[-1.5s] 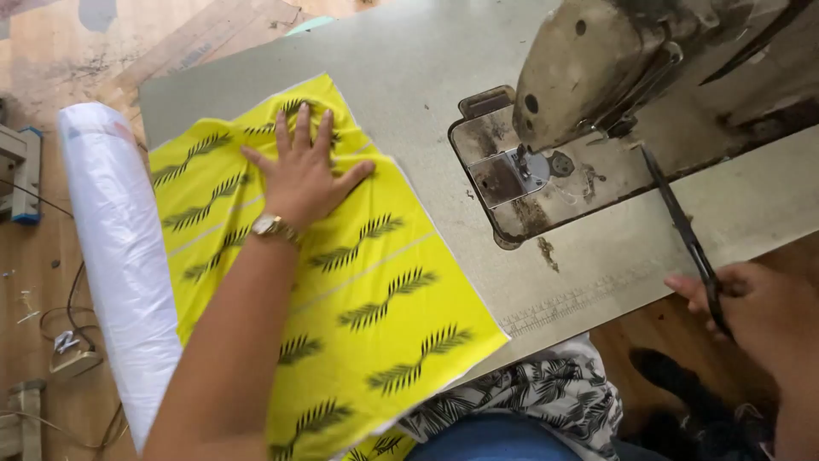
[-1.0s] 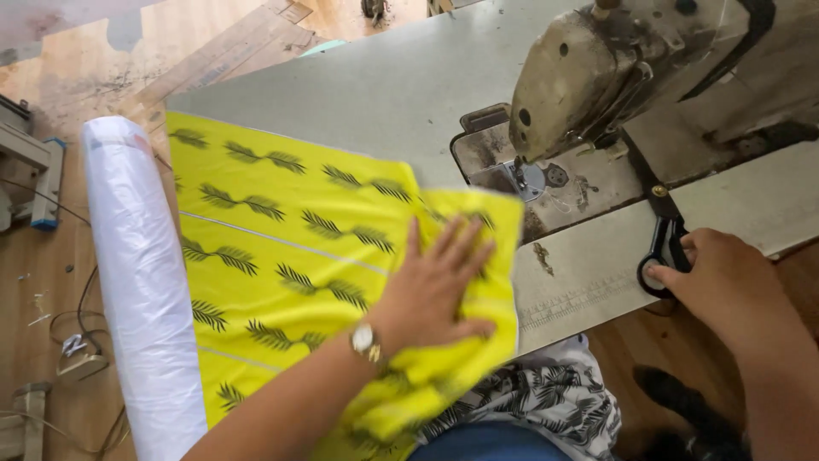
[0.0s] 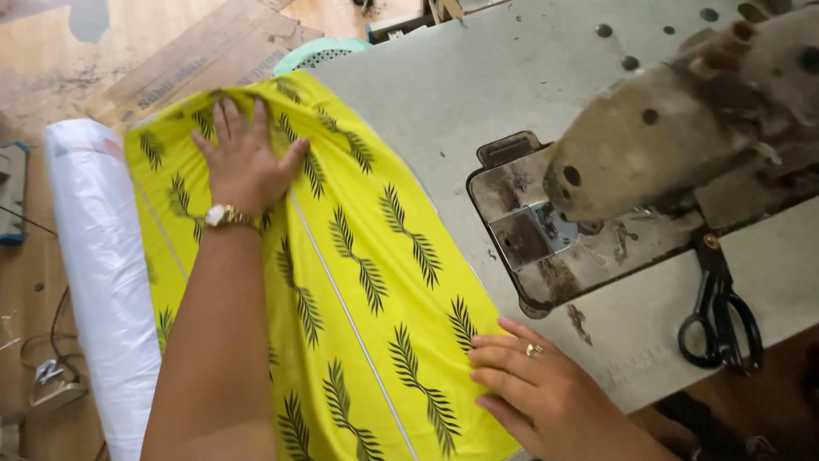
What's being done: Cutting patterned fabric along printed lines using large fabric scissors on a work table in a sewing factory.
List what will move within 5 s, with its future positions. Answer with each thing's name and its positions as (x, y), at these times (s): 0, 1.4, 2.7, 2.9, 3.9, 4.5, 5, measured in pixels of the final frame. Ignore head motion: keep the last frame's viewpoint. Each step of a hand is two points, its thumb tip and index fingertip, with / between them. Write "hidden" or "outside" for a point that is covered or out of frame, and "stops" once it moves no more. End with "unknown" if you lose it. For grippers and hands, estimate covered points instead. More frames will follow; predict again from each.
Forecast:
black fabric scissors: (713, 262) (713, 262) hidden outside outside outside (549, 457)
yellow leaf-print fabric sheet: (320, 275) (339, 284) (323, 312) (327, 305) (316, 318) stops
left hand: (306, 138)/(257, 97) (327, 356)/(297, 301) (457, 439)/(402, 368) (462, 441)/(403, 369) (476, 454)/(400, 372) stops
right hand: (474, 398)/(471, 381) outside unknown

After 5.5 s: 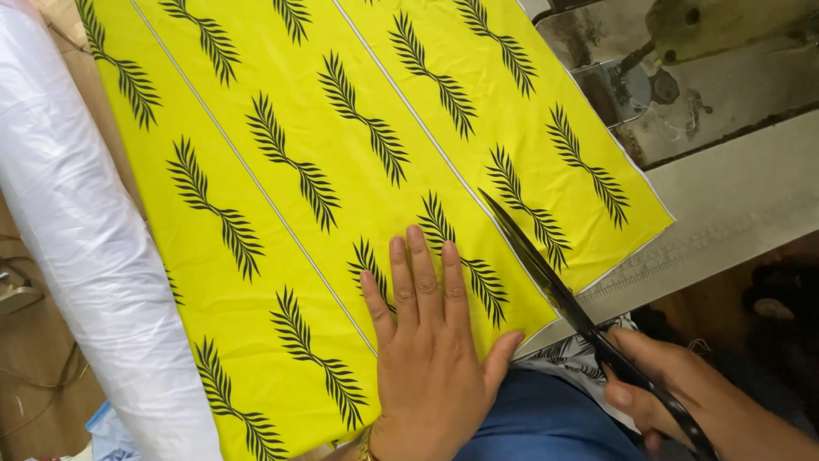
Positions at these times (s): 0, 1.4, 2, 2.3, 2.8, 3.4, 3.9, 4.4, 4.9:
black fabric scissors: (580, 320) (539, 263) (513, 221) (502, 200) (496, 182) (596, 298) (574, 292) (569, 288) (532, 246)
yellow leaf-print fabric sheet: (335, 182) (331, 184) (332, 183) (339, 182) (347, 191) (397, 193) (402, 193) (390, 193) (390, 194)
left hand: (521, 331)/(451, 244) (516, 355)/(549, 301) (513, 354)/(552, 298) (516, 355)/(552, 299) (530, 381)/(544, 300) (488, 434)/(474, 369) (523, 368)/(520, 322) (523, 362)/(517, 316) (522, 363)/(517, 315)
right hand: (589, 379)/(587, 387) (554, 318)/(543, 317) (529, 277)/(565, 293) (515, 249)/(552, 272) (517, 222)/(553, 246) (620, 351)/(617, 357) (594, 352)/(601, 362) (579, 351)/(599, 364) (547, 305)/(598, 319)

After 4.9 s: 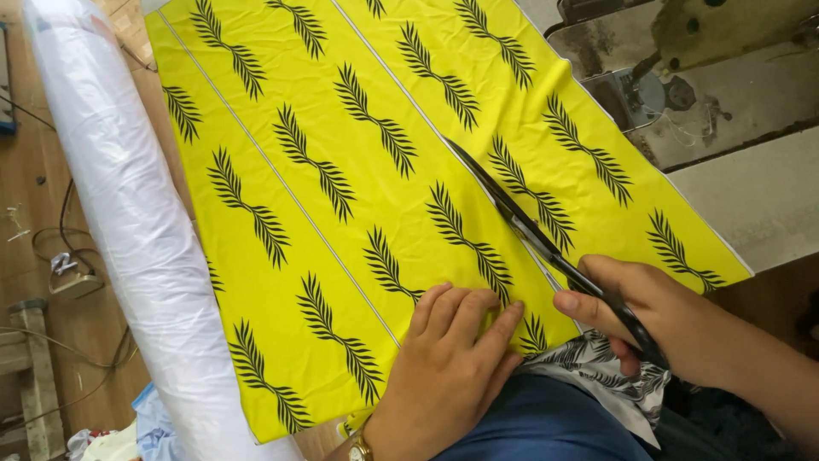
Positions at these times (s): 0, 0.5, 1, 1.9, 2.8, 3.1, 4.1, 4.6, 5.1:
black fabric scissors: (540, 243) (528, 225) (513, 207) (481, 163) (460, 129) (442, 105) (421, 85) (398, 58) (374, 28)
yellow leaf-print fabric sheet: (403, 190) (403, 189) (404, 192) (394, 196) (399, 191) (400, 195) (399, 180) (398, 173) (393, 174)
left hand: (522, 351)/(519, 306) (524, 351)/(519, 307) (522, 352)/(519, 310) (350, 125)/(312, 81) (375, 121)/(308, 73) (375, 134)/(361, 85) (480, 220)/(469, 137) stops
right hand: (553, 300)/(603, 315) (537, 274)/(587, 291) (519, 252)/(572, 270) (488, 198)/(536, 227) (461, 156)/(513, 186) (436, 129)/(493, 166) (408, 109)/(457, 139) (380, 82)/(438, 111) (357, 46)/(422, 84)

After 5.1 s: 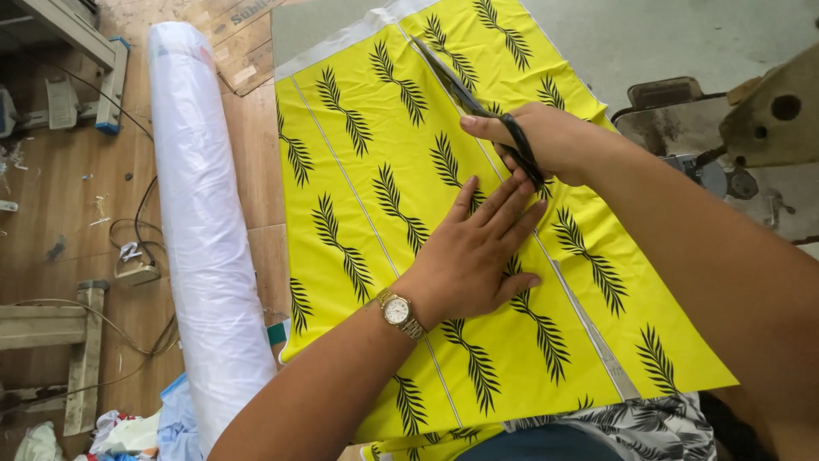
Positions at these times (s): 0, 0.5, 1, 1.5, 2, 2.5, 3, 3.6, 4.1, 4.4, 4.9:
black fabric scissors: (475, 109) (456, 84) (450, 75) (545, 85) (568, 328) (626, 301) (561, 356) (599, 266) (688, 276) (684, 379) (669, 388)
yellow leaf-print fabric sheet: (467, 228) (464, 226) (467, 228) (482, 228) (453, 258) (472, 280) (430, 279) (437, 272) (399, 270) (389, 267) (389, 265)
left hand: (543, 280)/(545, 204) (546, 280)/(546, 203) (546, 278)/(548, 202) (514, 202)/(490, 153) (490, 230)/(460, 162) (475, 245)/(465, 181) (451, 165)/(453, 107) (478, 256)/(440, 201) (474, 277)/(437, 214) (518, 279)/(511, 229) (504, 266)/(509, 218)
right hand: (457, 121)/(507, 158) (442, 95)/(488, 137) (436, 88)/(479, 121) (534, 154)/(576, 162) (591, 416)/(605, 402) (631, 392)/(635, 347) outside/(575, 417) (609, 362)/(616, 335) (677, 378)/(679, 352) outside/(684, 453) outside/(679, 435)

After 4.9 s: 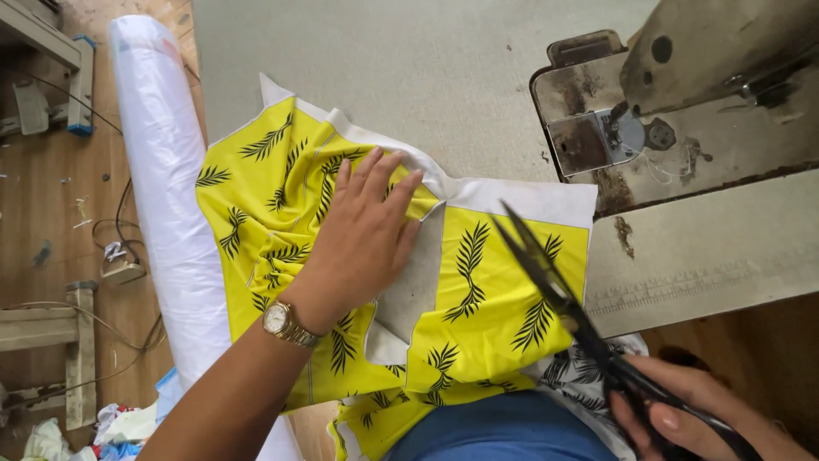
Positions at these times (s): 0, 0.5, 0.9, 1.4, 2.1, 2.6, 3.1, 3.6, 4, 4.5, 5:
black fabric scissors: (586, 333) (501, 302) (489, 278) (494, 270) (654, 325) (695, 400) (658, 401) (664, 396) (646, 375) (629, 354) (632, 349)
yellow leaf-print fabric strip: hidden hidden hidden (503, 292) (509, 286) (493, 293) stops
left hand: (418, 225)/(420, 177) (420, 215)/(402, 214) (424, 223)/(407, 219) (391, 222)/(381, 212) (505, 342)/(530, 282) (458, 359)/(526, 329) (456, 358)/(525, 329) (456, 361)/(521, 329) (454, 361)/(520, 327) (457, 356)/(518, 325) (451, 364)/(516, 324)
right hand: (642, 400)/(598, 377) (531, 330)/(526, 378) (514, 298)/(507, 343) (521, 296)/(535, 345) (688, 397)/(681, 412) outside/(715, 430) outside outside/(705, 434) (689, 453)/(708, 444) (670, 435)/(696, 423) (674, 428)/(710, 423)

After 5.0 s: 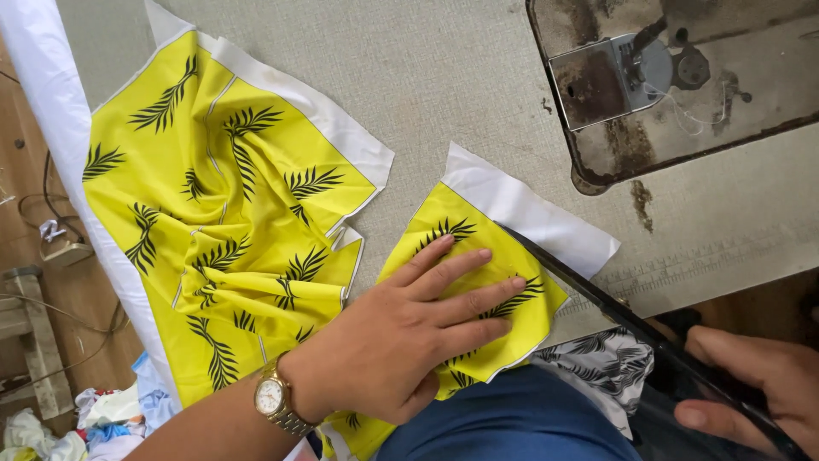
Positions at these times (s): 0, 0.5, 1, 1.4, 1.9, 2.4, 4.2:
black fabric scissors: (630, 320) (611, 301) (589, 278) (580, 273) (610, 241) (663, 283) (818, 156)
yellow leaf-print fabric strip: (471, 284) (472, 287) (471, 286) (469, 286) (460, 290) (457, 311) (440, 166)
white fabric edge offcut: hidden hidden hidden (525, 207) (525, 207) (703, 452) hidden
left hand: (432, 381)/(509, 330) (435, 381)/(510, 328) (437, 383)/(510, 328) (437, 384)/(511, 328) (440, 369)/(495, 322) (450, 336)/(493, 298) outside
right hand: (674, 406)/(711, 397) (648, 375)/(686, 372) (626, 349)/(669, 339) (613, 332)/(661, 329) (615, 319)/(643, 308) (631, 329)/(687, 333) (748, 242)/(802, 208)

